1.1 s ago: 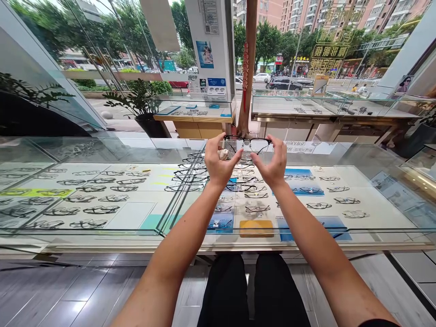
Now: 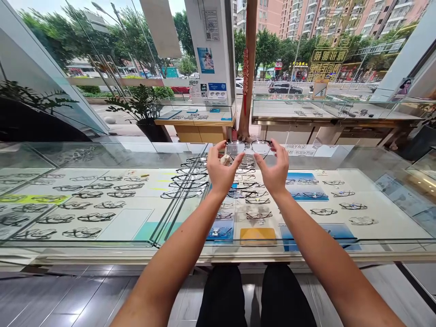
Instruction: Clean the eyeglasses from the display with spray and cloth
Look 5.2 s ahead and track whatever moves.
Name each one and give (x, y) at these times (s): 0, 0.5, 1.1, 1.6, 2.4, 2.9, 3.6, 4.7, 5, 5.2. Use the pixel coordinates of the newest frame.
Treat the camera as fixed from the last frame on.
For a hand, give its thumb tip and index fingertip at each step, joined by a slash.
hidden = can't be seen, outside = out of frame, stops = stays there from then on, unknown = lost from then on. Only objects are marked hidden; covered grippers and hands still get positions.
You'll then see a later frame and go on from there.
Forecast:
right hand: (255, 154)/(269, 138) (255, 154)/(269, 138) (255, 155)/(269, 139) (255, 155)/(271, 138) (255, 155)/(271, 138) (254, 155)/(268, 140) (254, 156)/(268, 139) (254, 156)/(264, 140) (266, 151)/(265, 142) (271, 148)/(266, 145)

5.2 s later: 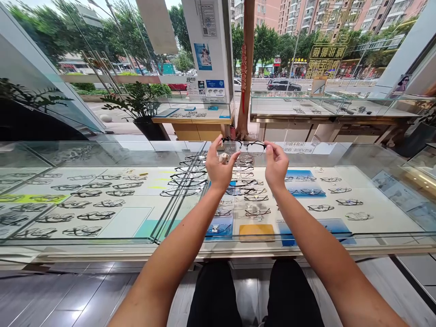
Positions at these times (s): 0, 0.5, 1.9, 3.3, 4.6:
dark thin-framed eyeglasses: (243, 145) (244, 148) (251, 159) hidden hidden
beige cleaning cloth: (223, 158) (225, 158) (231, 158) (179, 192) (180, 181)
left hand: (240, 152)/(222, 136) (242, 153)/(225, 137) (251, 163)/(243, 141) (177, 199)/(180, 199) (180, 186)/(181, 187)
right hand: (268, 145)/(264, 143) (268, 145)/(264, 144) (253, 161)/(251, 162) (259, 157)/(262, 165) (256, 159)/(259, 167)

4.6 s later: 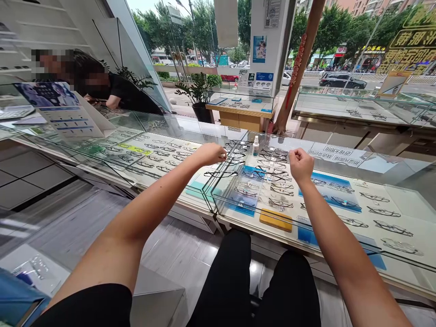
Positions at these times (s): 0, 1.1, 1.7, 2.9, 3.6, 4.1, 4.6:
dark thin-framed eyeglasses: hidden (275, 155) (275, 155) (284, 148) (300, 141) (289, 143) (290, 143)
beige cleaning cloth: (223, 155) hidden hidden (259, 171) (289, 198) stops
left hand: (223, 160)/(223, 161) (225, 169)/(223, 170) (218, 168)/(218, 170) (269, 168)/(266, 166) (290, 145)/(285, 152) stops
right hand: (291, 152)/(292, 160) (279, 150)/(277, 158) (279, 151)/(277, 158) (290, 142)/(287, 150) (307, 134)/(302, 146) (290, 139)/(292, 152) (294, 144)/(291, 154)

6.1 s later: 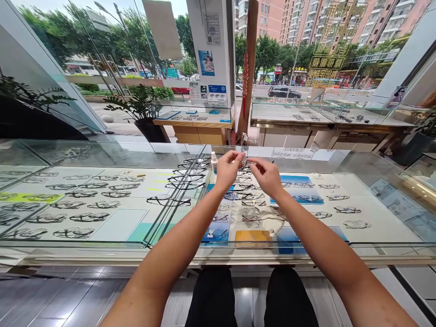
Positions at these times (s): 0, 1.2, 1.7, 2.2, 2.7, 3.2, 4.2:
dark thin-framed eyeglasses: (245, 156) (253, 158) (257, 155) (262, 157) (262, 155) (261, 155) (256, 161)
small white spray bottle: (214, 161) (214, 161) (214, 161) (214, 161) (216, 157) (218, 151) (230, 159)
left hand: (246, 153)/(244, 157) (255, 161)/(251, 163) (249, 157)/(247, 153) (222, 155)/(207, 141) (219, 162)/(218, 154) (225, 149)/(223, 150) (225, 140)/(231, 168)

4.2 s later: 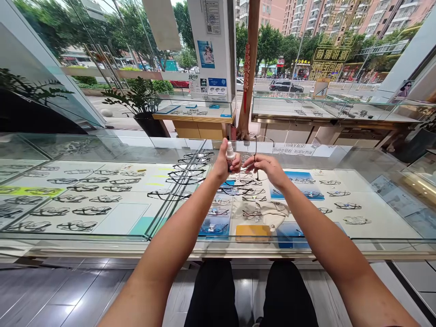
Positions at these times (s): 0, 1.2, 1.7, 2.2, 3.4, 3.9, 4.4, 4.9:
dark thin-framed eyeglasses: (257, 156) (261, 154) (262, 154) (265, 152) (270, 149) (281, 145) stops
small white spray bottle: (230, 153) hidden hidden hidden (218, 156) stops
beige cleaning cloth: (262, 212) (262, 212) (262, 212) (262, 212) (262, 212) (277, 211) (274, 210) (265, 181)
left hand: (225, 134)/(231, 163) (254, 153)/(242, 173) (251, 151)/(242, 172) unknown
right hand: (254, 165)/(246, 167) (259, 155)/(250, 153) (259, 156)/(250, 154) (263, 152)/(254, 150) (268, 148)/(261, 146) (280, 141)/(273, 138) stops

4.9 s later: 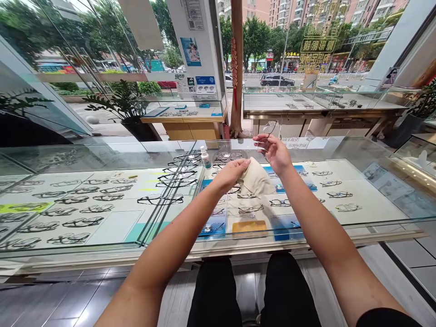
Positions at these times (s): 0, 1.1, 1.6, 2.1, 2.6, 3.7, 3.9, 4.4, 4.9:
dark thin-framed eyeglasses: (268, 142) (253, 152) (253, 154) (252, 158) stops
beige cleaning cloth: (255, 178) (246, 164) (247, 167) (249, 168) (243, 167) (243, 166) (244, 168) (248, 164) (247, 169)
left hand: (254, 160)/(250, 169) (244, 148)/(241, 158) (247, 154)/(248, 164) (252, 162)/(251, 165) (250, 157)/(249, 160) (248, 154)/(246, 159) (244, 151)/(243, 163) (254, 164)/(251, 162) (246, 153)/(246, 164)
right hand: (266, 136)/(259, 137) (249, 144)/(245, 152) (247, 147)/(242, 153) (247, 149)/(240, 154) (245, 150)/(234, 152) (245, 150)/(238, 153) stops

